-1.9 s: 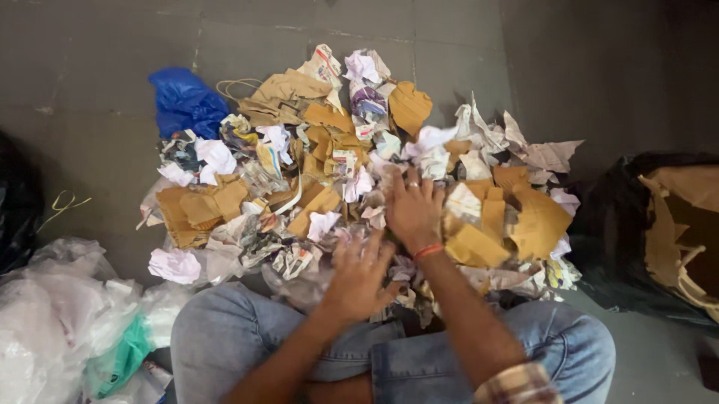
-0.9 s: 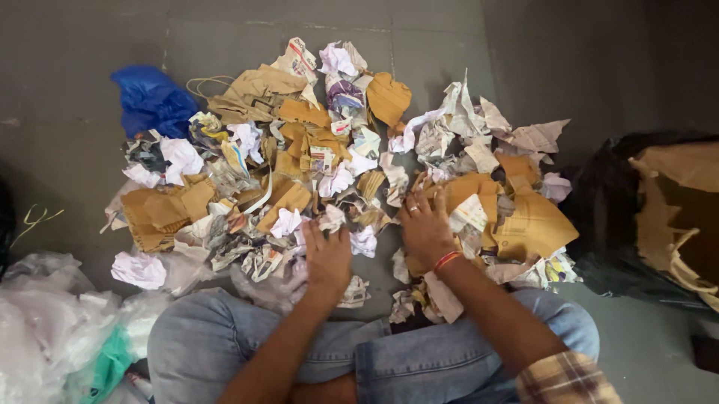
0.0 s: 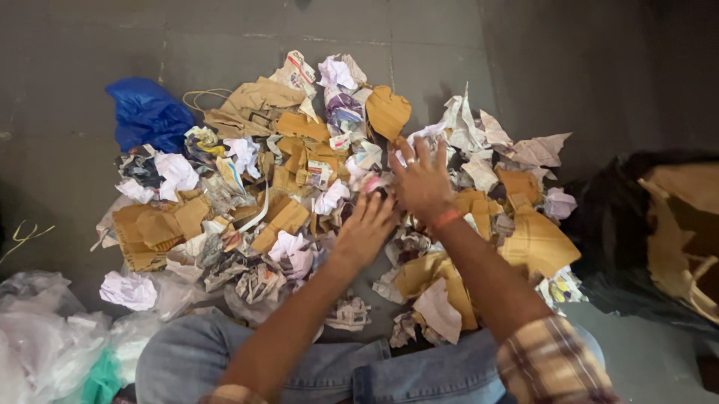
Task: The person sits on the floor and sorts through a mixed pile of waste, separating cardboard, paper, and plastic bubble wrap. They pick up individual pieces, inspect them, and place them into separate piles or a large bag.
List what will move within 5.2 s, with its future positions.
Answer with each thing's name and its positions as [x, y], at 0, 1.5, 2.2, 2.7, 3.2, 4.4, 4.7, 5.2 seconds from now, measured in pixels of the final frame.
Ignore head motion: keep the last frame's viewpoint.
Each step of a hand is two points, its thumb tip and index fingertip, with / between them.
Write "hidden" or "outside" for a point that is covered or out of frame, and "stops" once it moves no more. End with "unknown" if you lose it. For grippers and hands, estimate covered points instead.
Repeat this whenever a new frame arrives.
rounded torn cardboard piece: [388, 111] [388, 111] [386, 122] [381, 92] [436, 207] [519, 222] [512, 219] [514, 229]
rectangular printed cardboard piece: [281, 223] [281, 223] [281, 223] [281, 223] [281, 223] [281, 223] [281, 223] [258, 233]
left hand: [383, 231]/[393, 208] [369, 187]/[372, 164] [379, 251]/[377, 219] [360, 298]/[359, 270] [358, 319]/[360, 293] [334, 262]/[333, 255] [293, 250]/[290, 245] [239, 249]/[235, 247]
right hand: [394, 176]/[393, 150] [457, 149]/[452, 136] [389, 152]/[400, 115] [390, 132]/[394, 125] [465, 248]/[451, 224] [511, 249]/[510, 236] [488, 241]/[493, 228] [306, 245]/[277, 226]

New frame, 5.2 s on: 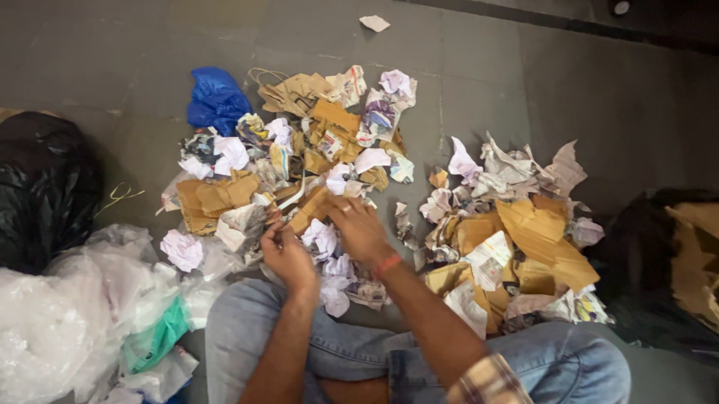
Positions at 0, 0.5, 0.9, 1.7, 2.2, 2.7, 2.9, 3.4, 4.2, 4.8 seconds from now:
rectangular printed cardboard piece: [311, 209] [328, 198] [441, 211] [499, 178] [532, 223] [534, 214] stops
ragged corrugated cardboard piece: [326, 147] [326, 147] [326, 147] [326, 147] [326, 147] [326, 147] [326, 147] [320, 138] [323, 147] [347, 156]
left hand: [287, 227]/[284, 225] [288, 225]/[280, 219] [319, 222]/[310, 213] [326, 227]/[319, 220] [323, 227]/[316, 220] [279, 227]/[278, 228] [304, 226]/[303, 224] [322, 226]/[322, 222] stops
right hand: [346, 230]/[325, 209] [344, 218]/[337, 193] [459, 224]/[463, 200] [530, 214]/[532, 205] [534, 259]/[529, 243] [398, 238]/[401, 226] [337, 215]/[335, 198] [319, 154]/[326, 123] [340, 164]/[323, 143] [351, 170]/[350, 161]

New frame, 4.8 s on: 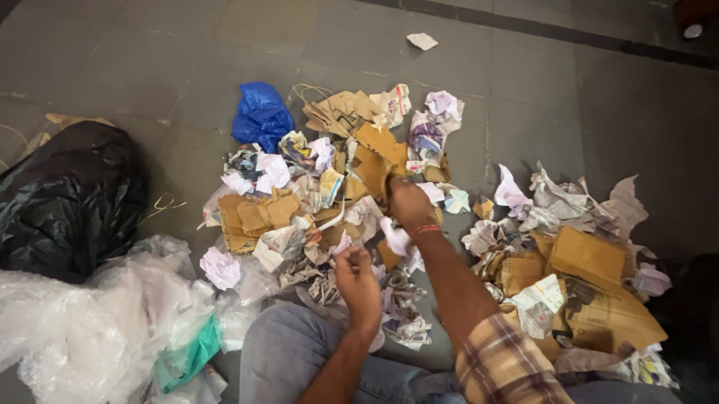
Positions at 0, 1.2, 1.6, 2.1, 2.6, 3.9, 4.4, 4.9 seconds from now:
ragged corrugated cardboard piece: [392, 180] [559, 259] [559, 259] [591, 256] [585, 253] [552, 236] stops
wide creased cardboard sheet: [379, 151] [379, 151] [379, 151] [379, 151] [379, 151] [379, 145] [376, 146] [392, 143]
right hand: [396, 195]/[395, 185] [558, 277]/[575, 252] [563, 279]/[581, 252] [619, 282]/[616, 262] [564, 306]/[577, 285] [374, 173]/[376, 158] [364, 169]/[375, 145] [401, 156]/[403, 142]

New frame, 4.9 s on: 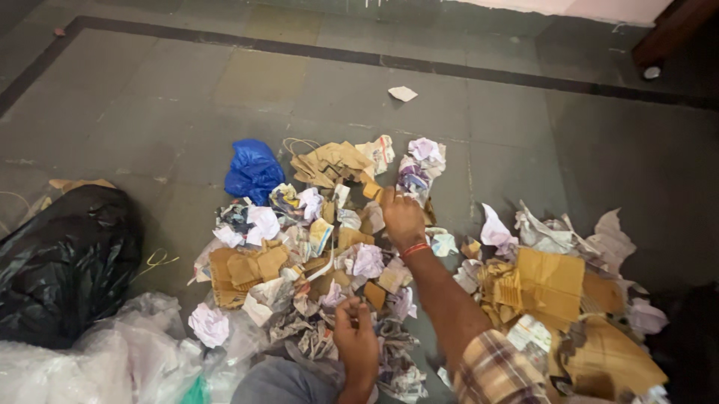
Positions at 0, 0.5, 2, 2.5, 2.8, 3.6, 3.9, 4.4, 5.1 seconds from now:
wide creased cardboard sheet: [382, 195] [452, 243] [479, 329] [433, 348] [494, 318] [576, 353] [595, 357] stops
small brown cardboard scrap: hidden hidden [402, 331] [417, 336] hidden hidden hidden hidden hidden
left hand: [363, 307]/[360, 302] [369, 304]/[367, 300] [393, 319]/[414, 317] [430, 335]/[422, 316] [413, 324]/[404, 303] [392, 315]/[391, 312] [375, 310]/[374, 306] [321, 299]/[318, 294] [325, 301]/[322, 295]
right hand: [392, 206]/[393, 192] [477, 250]/[469, 250] [515, 345]/[510, 321] [455, 364]/[457, 335] [533, 344]/[537, 311] [599, 337]/[621, 313] [442, 346]/[446, 311] [372, 318]/[387, 293] [362, 329]/[361, 312]

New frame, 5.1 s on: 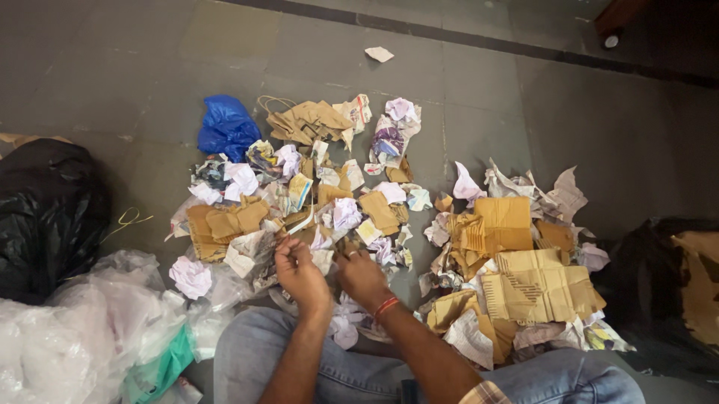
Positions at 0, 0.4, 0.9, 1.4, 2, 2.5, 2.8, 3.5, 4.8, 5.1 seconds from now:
small crumpled white paper: hidden [383, 253] [423, 273] [423, 281] [546, 258] [523, 255] [517, 259] [505, 270] stops
torn newspaper scrap: hidden [380, 232] [396, 245] [383, 271] [478, 278] [486, 294] stops
bunch of crumpled white paper and newsprint: hidden hidden hidden hidden hidden [370, 296] [370, 296] [359, 293] [474, 257] [455, 255]
crumpled lilac paper ball: [344, 330] [344, 330] [344, 330] [344, 330] [344, 330] [344, 330] [344, 330] [344, 330] [380, 329] [403, 302]
left hand: [301, 246]/[298, 241] [303, 244]/[300, 241] [393, 280]/[385, 257] [387, 270]/[389, 261] [492, 280]/[488, 266] [420, 299]/[412, 290] [319, 255]/[316, 252] [347, 263]/[341, 258] [374, 366]/[379, 308] [400, 332]/[392, 292]
right hand: [338, 274]/[336, 259] [380, 252]/[377, 241] [422, 275]/[423, 254] [426, 286]/[426, 271] [553, 262]/[554, 247] [533, 265]/[531, 247] [521, 265]/[524, 247] [343, 321]/[366, 267] [467, 274]/[469, 243] [444, 271]/[458, 240]

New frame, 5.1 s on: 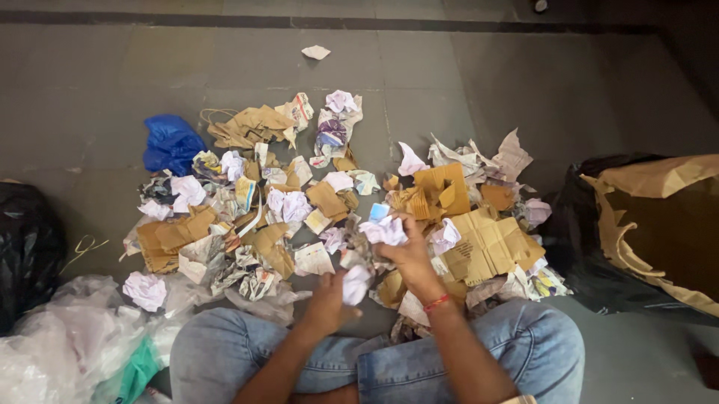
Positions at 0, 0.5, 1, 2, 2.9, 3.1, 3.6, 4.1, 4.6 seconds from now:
bunch of crumpled white paper and newsprint: [382, 229] [357, 253] [358, 247] hidden hidden hidden hidden hidden hidden
flat pale pink paper scrap: [338, 180] [338, 180] [338, 180] [338, 180] [326, 170] [306, 171] stops
small flat cardboard rectangle: [327, 199] [327, 199] [327, 199] [322, 195] [311, 195] [296, 181] [280, 173] stops
left hand: [355, 313]/[343, 276] [350, 283]/[327, 256] [345, 282]/[330, 257] [360, 283]/[356, 254] [364, 297]/[361, 260] [362, 298]/[367, 259] [369, 302]/[374, 276] [369, 300]/[372, 279] [374, 306]/[366, 268]
right hand: [378, 246]/[389, 215] [363, 268]/[369, 230] [372, 245]/[376, 238] [320, 215]/[313, 205] [337, 177]/[358, 165] [309, 187]/[327, 171] [301, 213]/[325, 204] [308, 215]/[322, 202] [290, 257]/[288, 233]

